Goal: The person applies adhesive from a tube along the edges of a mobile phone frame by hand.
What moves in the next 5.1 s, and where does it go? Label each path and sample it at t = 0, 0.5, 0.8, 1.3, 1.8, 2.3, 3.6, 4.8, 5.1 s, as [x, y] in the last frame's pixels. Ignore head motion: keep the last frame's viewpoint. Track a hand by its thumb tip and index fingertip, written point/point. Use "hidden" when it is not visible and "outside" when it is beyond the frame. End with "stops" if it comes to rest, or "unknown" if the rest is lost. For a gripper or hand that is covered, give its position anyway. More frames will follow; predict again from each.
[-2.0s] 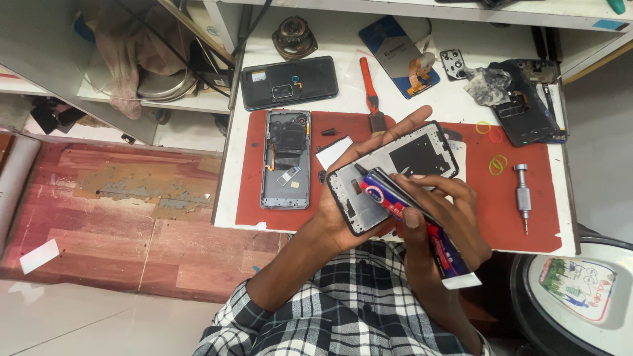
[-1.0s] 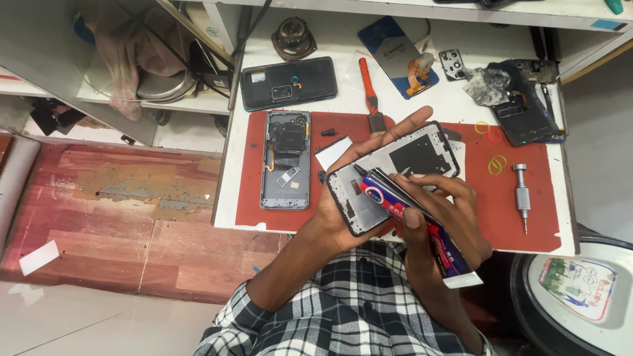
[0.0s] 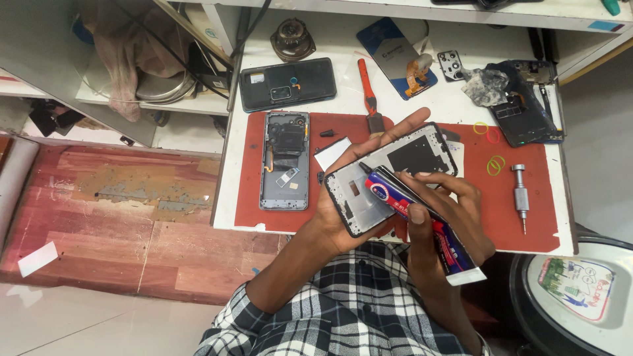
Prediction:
right hand: [408, 201]/[408, 177] [415, 197]/[414, 178] [413, 198]/[412, 178] [417, 196]/[416, 176] [416, 195]/[417, 175] [417, 196]/[415, 176] [416, 197]/[415, 176] [420, 195]/[423, 173] [420, 195]/[422, 171]

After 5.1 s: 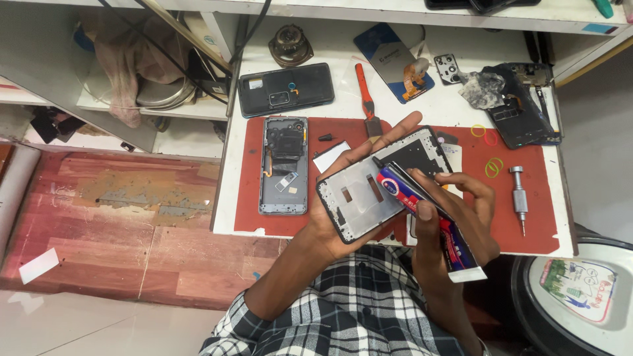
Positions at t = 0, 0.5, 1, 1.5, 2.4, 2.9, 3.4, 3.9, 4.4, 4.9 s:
blue and red adhesive tube: [432, 218] [438, 213] [437, 215] [447, 209] [445, 212] [450, 207] stops
right hand: [418, 196]/[419, 173] [425, 197]/[428, 176] [424, 196]/[427, 175] [437, 197]/[438, 176] [431, 193]/[433, 172] [437, 188]/[441, 169] [437, 190]/[441, 171] [436, 189]/[440, 171] [443, 190]/[446, 169] [443, 187]/[446, 170]

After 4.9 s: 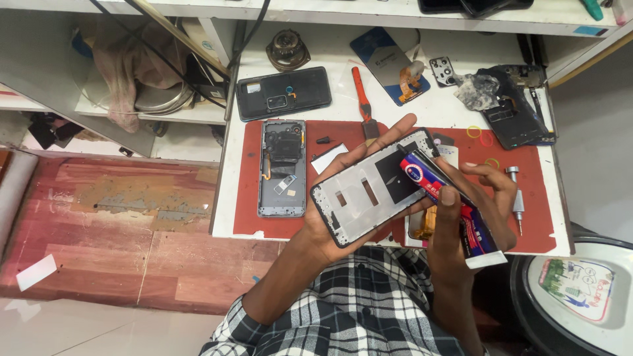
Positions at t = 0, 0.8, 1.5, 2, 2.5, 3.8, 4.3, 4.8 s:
silver and black phone frame: [380, 187] [380, 187] [380, 188] [379, 189] [379, 189] [379, 189] [376, 195] [379, 201]
blue and red adhesive tube: [453, 205] [461, 200] [461, 200] [462, 201] [469, 196] [470, 197] [571, 207] [496, 224]
left hand: [361, 142]/[409, 123] [362, 144]/[408, 126] [361, 143]/[408, 127] [361, 143]/[409, 128] [362, 142]/[410, 127] [359, 141]/[410, 127] [342, 152]/[409, 130] [356, 164]/[417, 135]
right hand: [442, 184]/[444, 167] [451, 181]/[456, 162] [451, 180]/[454, 165] [455, 181]/[457, 164] [462, 175]/[463, 160] [457, 179]/[462, 157] [581, 217]/[537, 181] [500, 213]/[494, 185]

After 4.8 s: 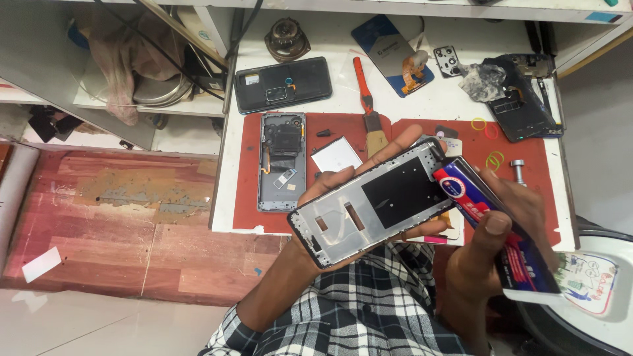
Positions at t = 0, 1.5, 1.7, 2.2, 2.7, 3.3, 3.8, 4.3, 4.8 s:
blue and red adhesive tube: [494, 225] [479, 220] [480, 219] [484, 218] [484, 218] [483, 220] [486, 221] [478, 221] [473, 224]
left hand: [349, 165]/[413, 133] [348, 162]/[405, 136] [348, 165]/[405, 136] [346, 164]/[403, 136] [345, 166]/[405, 135] [351, 176]/[405, 135] [352, 180]/[402, 136] [354, 181]/[402, 137] [353, 182]/[397, 133]
right hand: [498, 214]/[492, 184] [473, 202]/[472, 176] [474, 199]/[476, 175] [480, 200]/[478, 175] [480, 202]/[477, 177] [479, 200]/[475, 178] [481, 201]/[481, 179] [474, 198]/[473, 180] [467, 201]/[466, 182]

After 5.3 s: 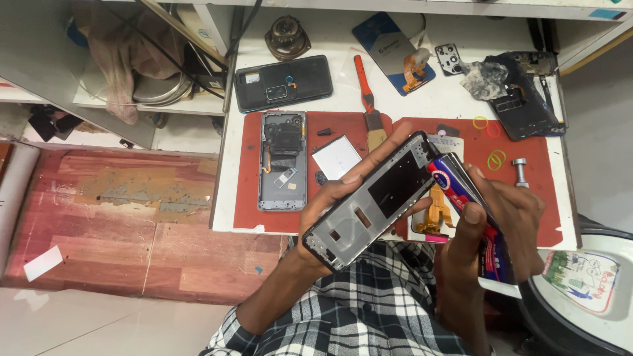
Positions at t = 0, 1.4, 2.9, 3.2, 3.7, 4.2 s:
blue and red adhesive tube: [473, 220] [481, 219] [495, 235] [492, 232] [483, 230] [485, 234]
left hand: [355, 180]/[401, 132] [345, 175]/[393, 127] [325, 180]/[388, 126] [329, 180]/[389, 126] [338, 182]/[397, 131] [335, 180]/[393, 130]
right hand: [470, 198]/[470, 177] [478, 203]/[474, 184] [493, 222]/[488, 188] [489, 220]/[485, 187] [481, 217]/[479, 190] [483, 221]/[481, 187]

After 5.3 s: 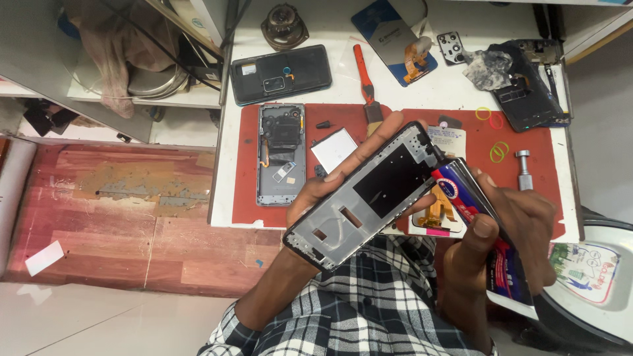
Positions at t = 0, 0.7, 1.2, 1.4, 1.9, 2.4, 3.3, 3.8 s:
silver and black phone frame: [368, 197] [360, 195] [356, 206] [355, 205] [353, 206] [353, 205] [363, 170] [370, 173]
blue and red adhesive tube: [484, 230] [594, 193] [595, 181] [589, 179] [578, 179] [574, 179] [489, 259] [422, 275]
left hand: [337, 174]/[388, 123] [311, 160]/[386, 114] [301, 167]/[379, 120] [303, 167]/[378, 118] [303, 169]/[377, 115] [303, 166]/[379, 113] [338, 136]/[378, 99] [333, 144]/[392, 115]
right hand: [482, 213]/[481, 184] [613, 220]/[571, 198] [602, 201]/[579, 184] [598, 198]/[572, 180] [587, 194]/[561, 180] [583, 195]/[555, 186] [491, 233]/[468, 210] [385, 256]/[388, 212]

